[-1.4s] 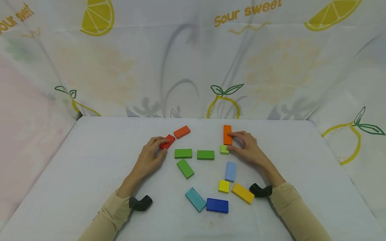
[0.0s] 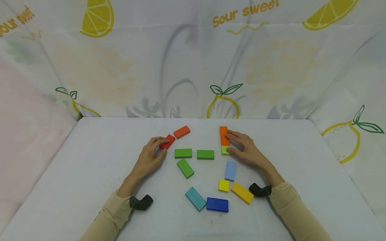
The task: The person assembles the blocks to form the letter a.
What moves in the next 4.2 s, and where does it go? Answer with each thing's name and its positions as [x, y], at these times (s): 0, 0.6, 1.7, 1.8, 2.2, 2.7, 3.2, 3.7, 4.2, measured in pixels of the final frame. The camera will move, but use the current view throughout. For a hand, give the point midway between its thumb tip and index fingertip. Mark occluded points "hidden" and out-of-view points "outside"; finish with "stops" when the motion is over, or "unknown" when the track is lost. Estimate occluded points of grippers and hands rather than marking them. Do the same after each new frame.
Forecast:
left hand: [163, 146] [162, 143] [185, 126] [184, 127] [182, 131] [180, 134] [178, 133] [181, 133] [182, 132]

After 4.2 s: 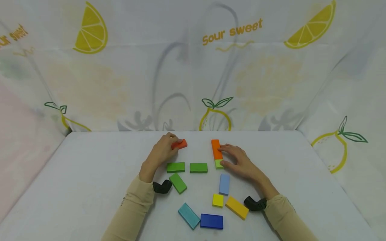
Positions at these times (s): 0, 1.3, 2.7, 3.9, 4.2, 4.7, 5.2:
red-orange rectangular block: [179, 145] [185, 143] [195, 143] [202, 143] stops
left hand: [175, 146] [182, 145] [193, 144] [199, 144] stops

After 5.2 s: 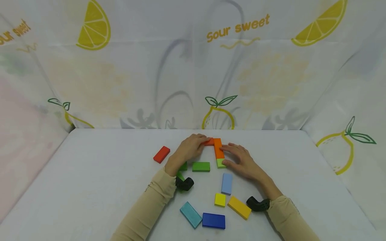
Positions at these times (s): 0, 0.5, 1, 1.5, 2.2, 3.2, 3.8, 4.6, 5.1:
red rectangular block: [162, 155] [162, 155] [162, 155] [162, 155] [162, 155] [163, 154] [168, 149] [178, 145] [181, 144]
left hand: [204, 143] [204, 144] [204, 143] [191, 139] [163, 148] [162, 152] [165, 147] [171, 142] [173, 146]

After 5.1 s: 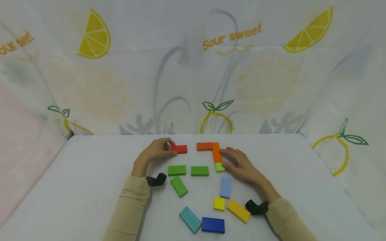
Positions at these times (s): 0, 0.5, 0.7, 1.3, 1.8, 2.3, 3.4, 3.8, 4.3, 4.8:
red rectangular block: [179, 149] [183, 148] [184, 147] [185, 147] [185, 147] [185, 147] [188, 148] stops
left hand: [171, 151] [176, 150] [176, 149] [178, 149] stops

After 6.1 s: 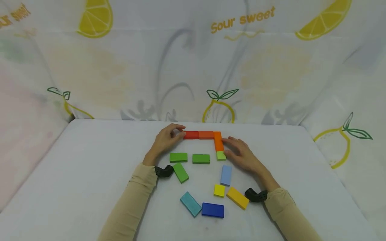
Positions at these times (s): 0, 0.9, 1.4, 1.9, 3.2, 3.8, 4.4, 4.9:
green rectangular block: [179, 157] [179, 157] [180, 157] [181, 157] [186, 158] [187, 158] [187, 157] [189, 157]
light blue rectangular block: [226, 175] [226, 175] [226, 175] [226, 176] [226, 177] [230, 173] [237, 162] [234, 152]
left hand: [181, 132] [176, 153] [184, 155] [185, 159] [193, 160] [194, 160] stops
right hand: [221, 147] [227, 159] [226, 171] [225, 174] [226, 175] [229, 173] [237, 161] [234, 153]

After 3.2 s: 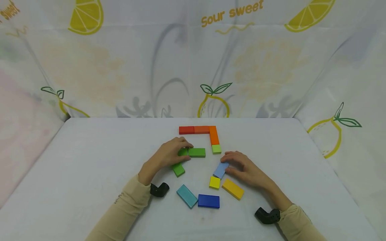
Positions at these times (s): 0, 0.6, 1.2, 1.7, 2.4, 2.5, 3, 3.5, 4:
green rectangular block: [182, 153] [182, 153] [183, 152] [185, 151] [187, 151] stops
green rectangular block: [197, 153] [197, 153] [198, 152] [200, 151] [202, 150] stops
light blue rectangular block: [221, 169] [225, 166] [232, 155] [229, 146] [228, 146] [228, 146] [228, 146] [229, 142] [227, 134]
right hand: [221, 167] [224, 165] [232, 154] [229, 146] [228, 146] [229, 146] [229, 146] [231, 143] [229, 135]

